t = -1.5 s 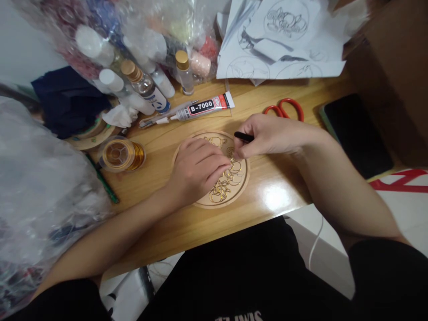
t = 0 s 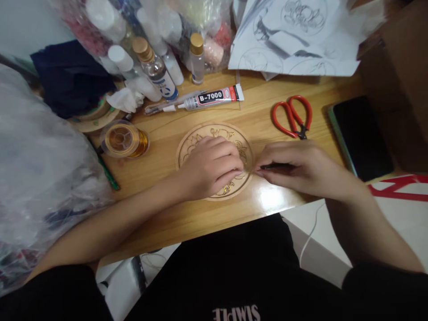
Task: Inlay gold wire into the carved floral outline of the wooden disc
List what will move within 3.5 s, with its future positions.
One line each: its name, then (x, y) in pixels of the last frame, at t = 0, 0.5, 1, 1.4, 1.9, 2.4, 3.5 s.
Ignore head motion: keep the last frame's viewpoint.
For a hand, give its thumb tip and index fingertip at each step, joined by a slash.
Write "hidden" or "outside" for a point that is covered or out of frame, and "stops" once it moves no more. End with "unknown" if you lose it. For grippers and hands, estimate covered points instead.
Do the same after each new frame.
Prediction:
round wooden disc with floral pattern: (215, 161) (215, 161) (217, 159) (217, 157) (216, 158) (216, 158) (213, 177)
black tweezers: (274, 167) (267, 175) (263, 181) (259, 180) (259, 178) (259, 179) (275, 214)
thin gold wire: (250, 172) (246, 175) (245, 176) (244, 176) (243, 174) (243, 175) (254, 205)
left hand: (242, 168)/(240, 172) (229, 172)/(233, 166) (228, 183)/(237, 178) (230, 182)/(239, 182) (228, 181)/(234, 181) (228, 181)/(234, 181) (250, 227)/(251, 227)
right hand: (260, 174)/(258, 178) (258, 178)/(252, 181) (258, 179)/(252, 181) (256, 180)/(251, 180) (257, 178)/(250, 177) (254, 181)/(249, 177) (258, 211)/(255, 207)

